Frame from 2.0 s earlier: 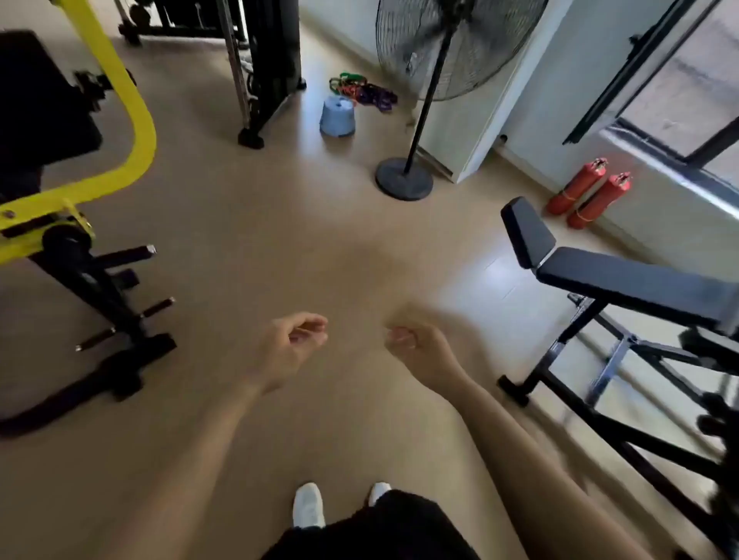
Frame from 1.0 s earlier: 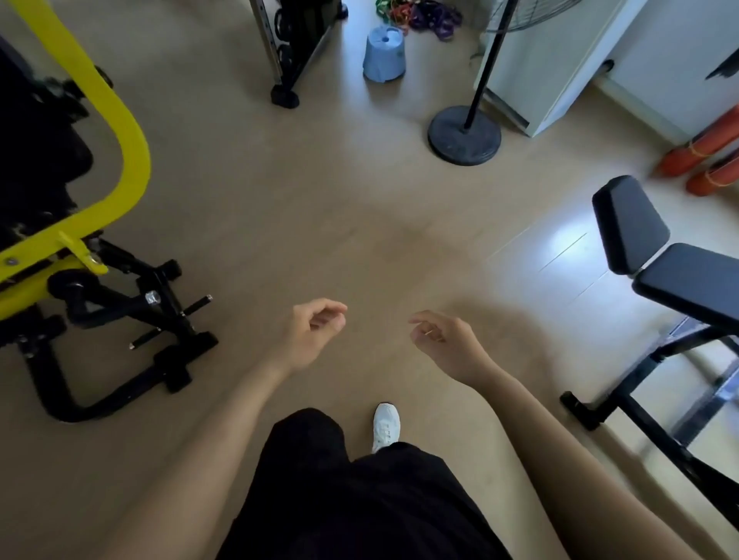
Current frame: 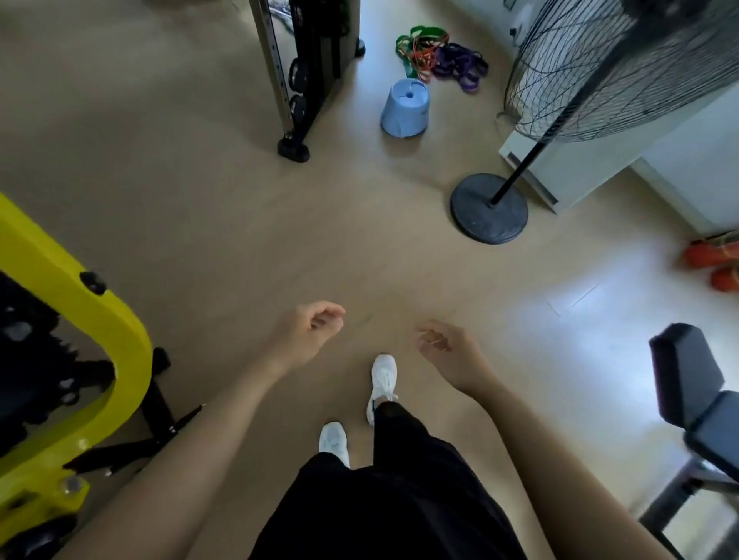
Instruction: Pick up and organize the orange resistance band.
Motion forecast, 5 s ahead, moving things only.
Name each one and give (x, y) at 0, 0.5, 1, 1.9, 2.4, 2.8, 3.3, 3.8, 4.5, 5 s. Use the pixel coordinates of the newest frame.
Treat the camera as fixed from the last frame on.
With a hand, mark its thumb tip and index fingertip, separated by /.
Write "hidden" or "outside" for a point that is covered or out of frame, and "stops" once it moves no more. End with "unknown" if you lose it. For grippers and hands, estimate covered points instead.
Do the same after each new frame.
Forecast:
orange resistance band: (424, 58) (424, 58) (424, 58) (424, 58) (424, 58) (424, 58) (424, 58) (424, 58) (432, 55) (431, 17)
left hand: (337, 324)/(342, 319) (381, 203)/(384, 201) (357, 105)/(362, 102) outside outside outside outside outside (440, 41)/(439, 41) outside
right hand: (421, 345)/(414, 336) (433, 218)/(427, 215) (411, 114)/(407, 114) outside outside outside outside outside (447, 52)/(448, 51) outside

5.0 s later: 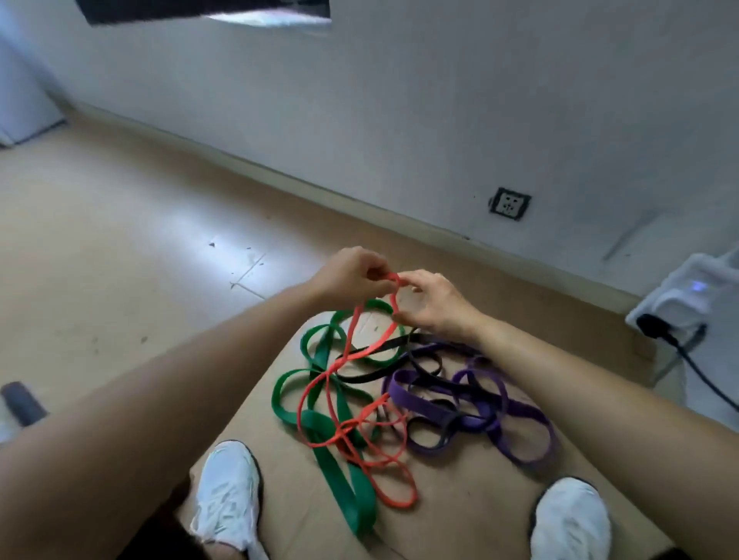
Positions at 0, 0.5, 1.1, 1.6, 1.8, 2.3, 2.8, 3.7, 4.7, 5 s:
orange resistance band: (352, 387) (421, 332) (464, 296) (534, 275) (535, 273) (481, 311) (465, 321) (491, 186) (483, 177) (497, 121)
left hand: (396, 286)/(388, 290) (458, 102)/(466, 111) (400, 142)/(415, 145) (310, 167)/(323, 169) (340, 248)/(350, 246) (472, 239)/(475, 246) (472, 238)/(461, 253) (432, 208)/(420, 223) (370, 117)/(377, 150) (358, 121)/(369, 149)
right hand: (391, 317)/(390, 284) (447, 209)/(429, 198) (451, 250)/(448, 247) (526, 241)/(520, 245) (558, 197)/(542, 208) (468, 238)/(468, 244) (460, 268)/(459, 266) (491, 200)/(483, 217) (513, 217)/(509, 224) (553, 139)/(552, 137)

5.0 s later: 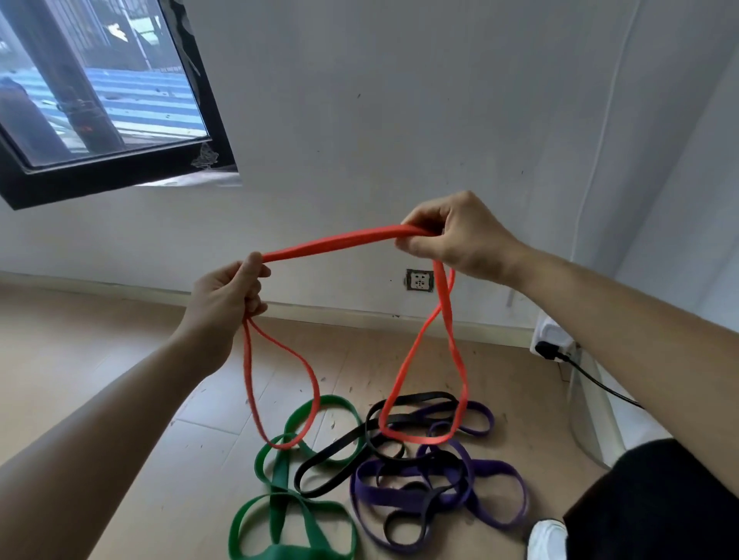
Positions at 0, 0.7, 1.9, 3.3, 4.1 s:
orange resistance band: (358, 238) (370, 270) (352, 264) (350, 282) (341, 282)
left hand: (258, 256)/(272, 272) (346, 287)/(343, 297) (257, 226)/(275, 237) (320, 265)/(336, 275) (293, 294)/(297, 298)
right hand: (398, 243)/(398, 241) (374, 280)/(373, 285) (420, 316)/(419, 314) (350, 313)/(344, 313) (391, 295)/(382, 299)

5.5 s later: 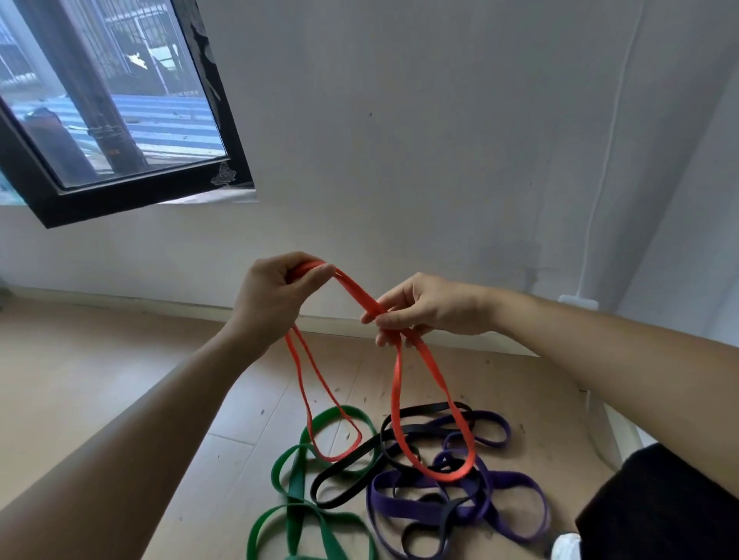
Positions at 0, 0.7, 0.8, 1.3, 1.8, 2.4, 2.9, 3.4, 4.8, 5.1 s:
orange resistance band: (360, 296) (353, 294) (353, 294) (362, 312) (287, 274) (272, 286) (270, 296) (305, 283) (360, 226) (386, 286)
left hand: (328, 268)/(331, 269) (303, 266)/(311, 276) (308, 280)/(313, 292) (364, 306)/(358, 318) (236, 249)/(245, 264) (216, 272)/(226, 285) (231, 284)/(239, 299) (281, 264)/(286, 279) (340, 230)/(345, 244) (365, 222)/(368, 228)
right hand: (379, 320)/(368, 324) (379, 323)/(366, 330) (382, 326)/(371, 332) (370, 325)/(360, 327) (447, 342)/(438, 341) (450, 289)/(448, 285) (438, 277)/(446, 284) (460, 346)/(452, 340) (380, 287)/(379, 292) (352, 320)/(339, 309)

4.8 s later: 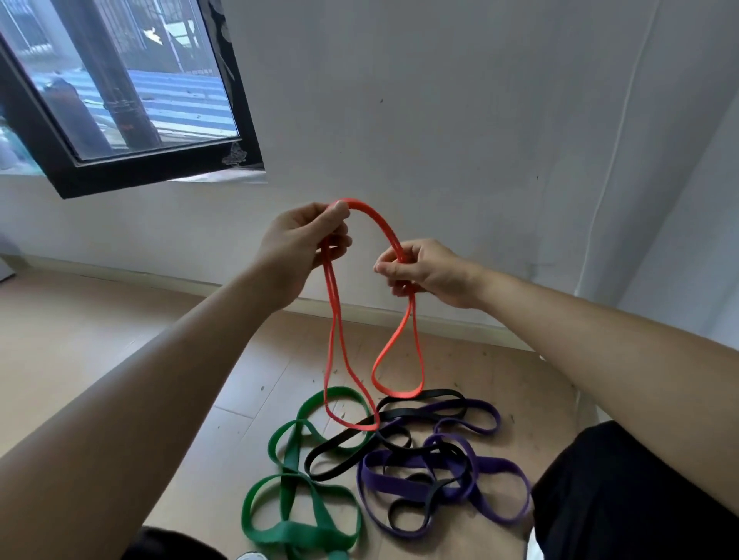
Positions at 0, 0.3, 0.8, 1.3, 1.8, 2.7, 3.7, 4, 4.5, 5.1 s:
orange resistance band: (364, 209) (382, 266) (334, 303) (368, 304) (390, 294) (363, 304) (363, 330) (343, 325) (325, 297) (357, 320)
left hand: (344, 211)/(348, 225) (368, 204)/(371, 210) (329, 167)/(338, 173) (267, 203)/(277, 208) (279, 335)/(283, 334) (364, 308)/(367, 301) (365, 307)/(363, 300) (364, 281)/(365, 272) (331, 230)/(330, 229) (317, 324)/(319, 327)
right hand: (380, 269)/(379, 274) (352, 299)/(340, 288) (345, 327)/(343, 328) (377, 322)/(380, 320) (405, 305)/(404, 302) (389, 321)/(380, 300) (365, 317)/(355, 284) (350, 326)/(349, 308) (327, 327)/(337, 323) (406, 360)/(386, 329)

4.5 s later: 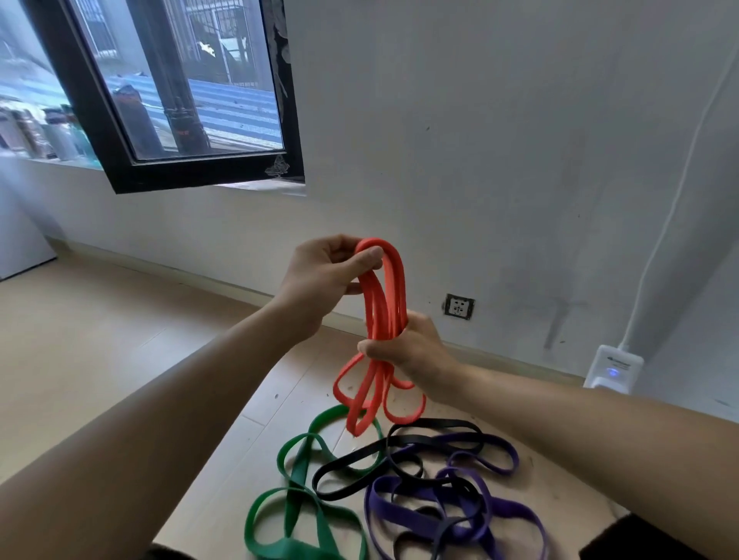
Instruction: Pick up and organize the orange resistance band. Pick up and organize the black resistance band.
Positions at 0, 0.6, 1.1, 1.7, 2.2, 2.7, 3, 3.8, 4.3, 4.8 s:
orange resistance band: (383, 323) (390, 341) (397, 358) (399, 359) (416, 373) stops
black resistance band: (393, 445) (393, 445) (393, 445) (393, 445) (415, 444) (417, 458) (409, 438) (415, 403) (388, 400) (389, 394)
left hand: (378, 253)/(376, 251) (343, 340)/(344, 342) (366, 375)/(363, 376) (373, 389)/(372, 378) (391, 449)/(387, 433) (368, 484)/(378, 482) (370, 484)/(377, 476) (431, 375)/(434, 380) (408, 340)/(411, 347) (428, 337)/(434, 339)
right hand: (361, 347)/(370, 343) (429, 386)/(411, 352) (429, 390)/(424, 386) (416, 394)/(428, 350) (457, 442)/(462, 441) (462, 429)/(465, 428) (463, 402)/(453, 390) (456, 276)/(451, 261) (499, 330)/(489, 311) (435, 345)/(421, 274)

